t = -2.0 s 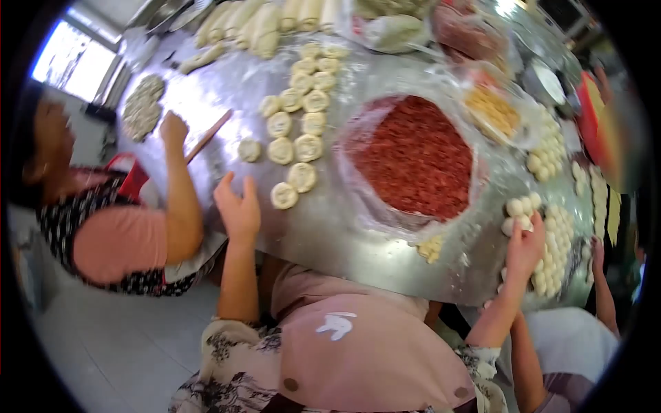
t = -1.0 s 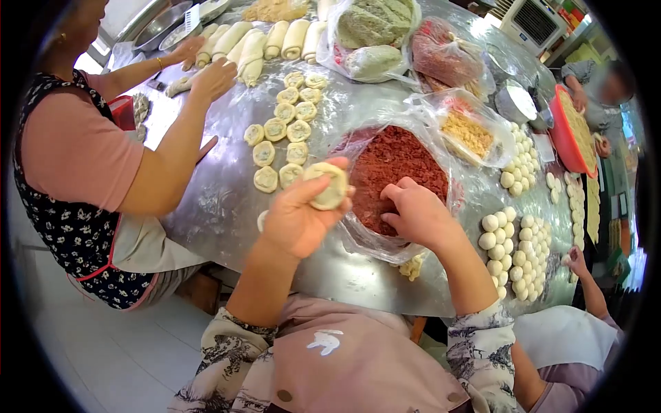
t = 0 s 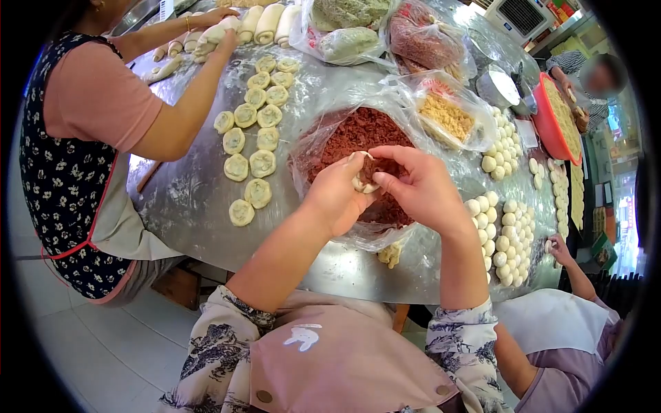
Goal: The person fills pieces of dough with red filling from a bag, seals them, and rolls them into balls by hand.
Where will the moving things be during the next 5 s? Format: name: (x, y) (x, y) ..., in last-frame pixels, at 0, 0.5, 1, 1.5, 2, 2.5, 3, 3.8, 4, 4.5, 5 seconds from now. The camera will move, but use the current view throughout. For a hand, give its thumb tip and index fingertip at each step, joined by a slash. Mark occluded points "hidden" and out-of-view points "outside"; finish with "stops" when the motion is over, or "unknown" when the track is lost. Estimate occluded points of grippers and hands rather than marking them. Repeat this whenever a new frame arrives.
round dough piece: (364, 173) (354, 148) (370, 168) (374, 172) (380, 162) (393, 196) (384, 192) (371, 185) (379, 207) (348, 200) (330, 198)
left hand: (358, 151)/(377, 152) (362, 148)/(367, 141) (368, 151)/(381, 150) (374, 157)/(389, 151) (387, 160)/(405, 149) (394, 202)/(406, 175) (403, 254)/(370, 160) (374, 197)/(375, 184) (381, 211)/(383, 202) (351, 167)/(362, 182) (313, 135)/(317, 184)
right hand: (379, 179)/(377, 158) (397, 159)/(395, 147) (387, 168)/(385, 159) (359, 183)/(375, 143) (405, 152)/(391, 143) (424, 174)/(388, 157) (401, 167)/(398, 145) (370, 189)/(373, 171) (380, 201)/(385, 195) (432, 237)/(435, 234) (471, 237)/(467, 226)

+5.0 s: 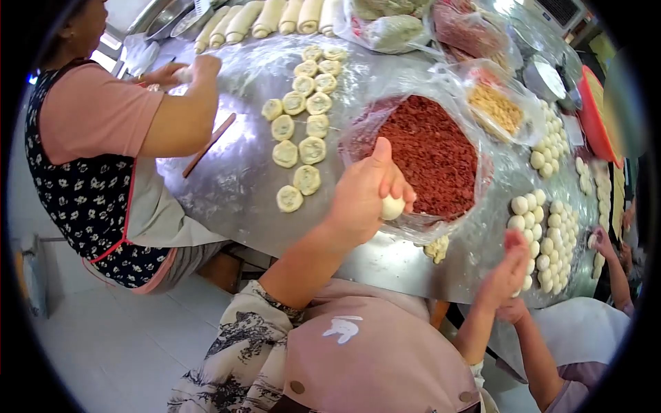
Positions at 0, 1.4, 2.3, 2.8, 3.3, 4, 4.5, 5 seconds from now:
round dough piece: (390, 205) (517, 250) (516, 242) stops
round dough piece: (289, 198) (289, 198) (289, 198) (289, 198) (295, 203) (338, 183) (410, 161) (419, 160)
left hand: (373, 137)/(377, 191) (442, 199)/(443, 170) (280, 165)/(250, 143) (304, 177)/(269, 155) (300, 208)/(287, 192) (327, 166)/(349, 160) (417, 153)/(423, 140) (410, 133)/(428, 131)
right hand: (518, 245)/(514, 232) (511, 253)/(530, 245) (533, 233)/(552, 226) (529, 230)/(542, 222) (535, 218)/(543, 203) (427, 173)/(435, 157) (434, 162)/(438, 154) (432, 160)/(432, 135)

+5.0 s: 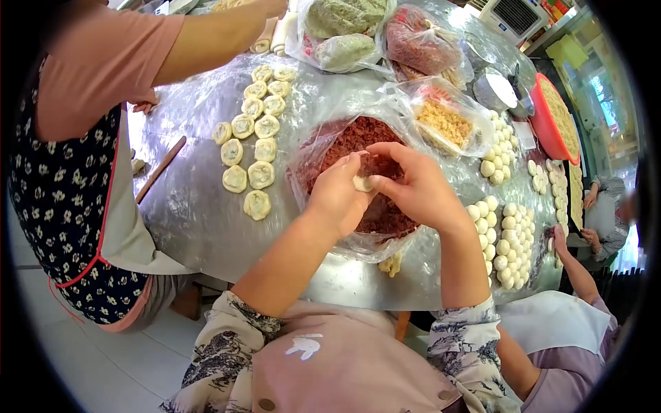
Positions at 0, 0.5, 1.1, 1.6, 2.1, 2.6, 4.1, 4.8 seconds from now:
round dough piece: (364, 178) (370, 181) (361, 171) (371, 177) (397, 168) (389, 177) (384, 174) (431, 226)
left hand: (354, 153)/(372, 150) (366, 157)/(383, 151) (351, 153)/(372, 150) (378, 174)/(393, 162) (390, 155)/(404, 138) (382, 200)/(385, 139) (335, 133)/(383, 144) (433, 212)/(441, 176)
right hand: (375, 176)/(375, 153) (381, 176)/(386, 161) (371, 180)/(384, 145) (366, 184)/(374, 160) (422, 148)/(400, 138) (406, 148)/(375, 154) (415, 166)/(376, 170) (420, 223)/(419, 213)

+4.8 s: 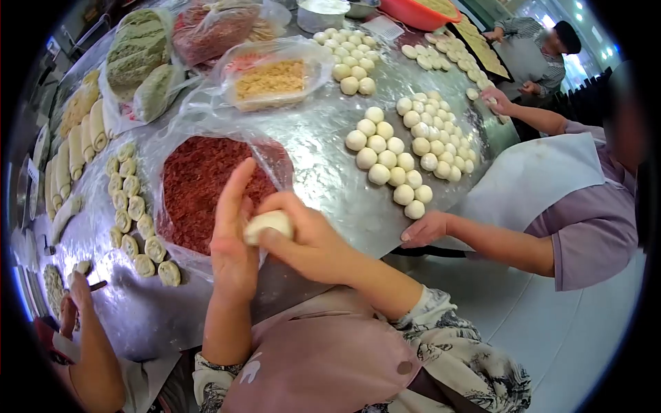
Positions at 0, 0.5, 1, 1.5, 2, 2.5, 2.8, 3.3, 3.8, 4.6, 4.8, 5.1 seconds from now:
round dough piece: (268, 228) (389, 192) (384, 191) (382, 194) stops
round dough piece: (144, 265) (144, 265) (144, 265) (144, 265) (144, 267) (141, 251) (190, 221) (191, 224) (188, 216) (184, 221) stops
left hand: (221, 243)/(247, 168) (232, 232)/(225, 178) (197, 247)/(209, 207) (131, 287)/(122, 283) (148, 264)/(138, 267) (125, 251)/(136, 231) (182, 213)/(194, 202) (172, 207)/(188, 189) (180, 203)/(189, 188) (172, 211)/(178, 197) stops
right hand: (260, 230)/(260, 214) (382, 199)/(398, 182) (373, 198)/(390, 187) (311, 190)/(318, 167) (189, 234)/(184, 200) (223, 223)/(214, 207) (220, 189)/(216, 179) (195, 211)/(172, 191) (196, 206)/(186, 187) (191, 215)/(187, 202) (205, 200)/(204, 192) (197, 213)/(196, 199)

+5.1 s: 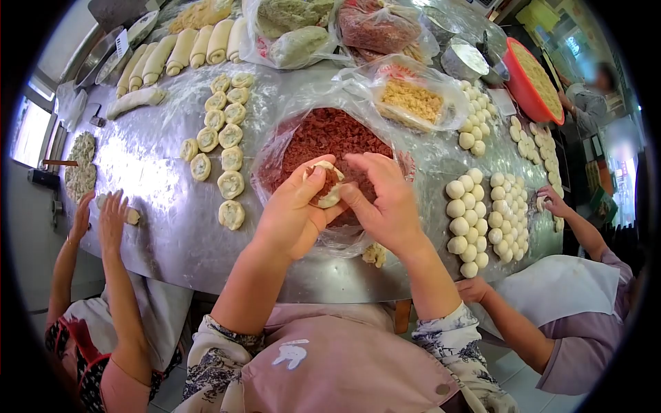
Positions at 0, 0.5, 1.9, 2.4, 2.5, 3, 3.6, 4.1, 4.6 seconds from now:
round dough piece: (325, 185) (341, 191) (339, 192) hidden hidden hidden (354, 245) (324, 254) (353, 219)
left hand: (317, 168)/(331, 159) (327, 175)/(347, 168) (325, 203)/(318, 149) (351, 237)/(351, 165) (392, 277)/(371, 190) (338, 197)/(340, 178) (357, 251)/(356, 251) (298, 191)/(313, 241) (274, 179)/(349, 187)
right hand: (350, 180)/(354, 168) (328, 223)/(354, 157) (341, 174)/(320, 169) (331, 177)/(349, 130) (347, 158)/(372, 116) (322, 216)/(331, 158) (373, 231)/(375, 223) (379, 255)/(383, 238) (349, 237)/(367, 206)

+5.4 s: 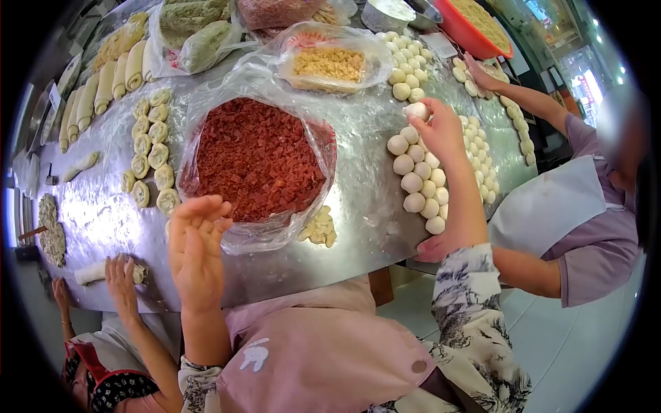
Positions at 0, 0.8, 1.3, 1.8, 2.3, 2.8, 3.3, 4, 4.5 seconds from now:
round dough piece: (416, 113) (394, 114) stops
round dough piece: (169, 230) (169, 230) (183, 232) (177, 207) (245, 169) (228, 157) (225, 163) (236, 181) (245, 174)
left hand: (184, 231)/(201, 197) (140, 228)/(143, 216) (188, 231)/(176, 228) (168, 194)/(187, 174) (233, 145)/(254, 134) (235, 151)/(237, 141) (223, 149)/(235, 137) (247, 166)/(256, 146) (242, 150)/(270, 132)
right hand: (414, 116)/(424, 101) (412, 96)/(413, 88) (237, 149)/(229, 122) (278, 183)/(275, 170) (255, 156)/(250, 139) (268, 143)/(262, 131) (252, 165)/(250, 142) (231, 211)/(232, 153) (254, 157)/(247, 139)

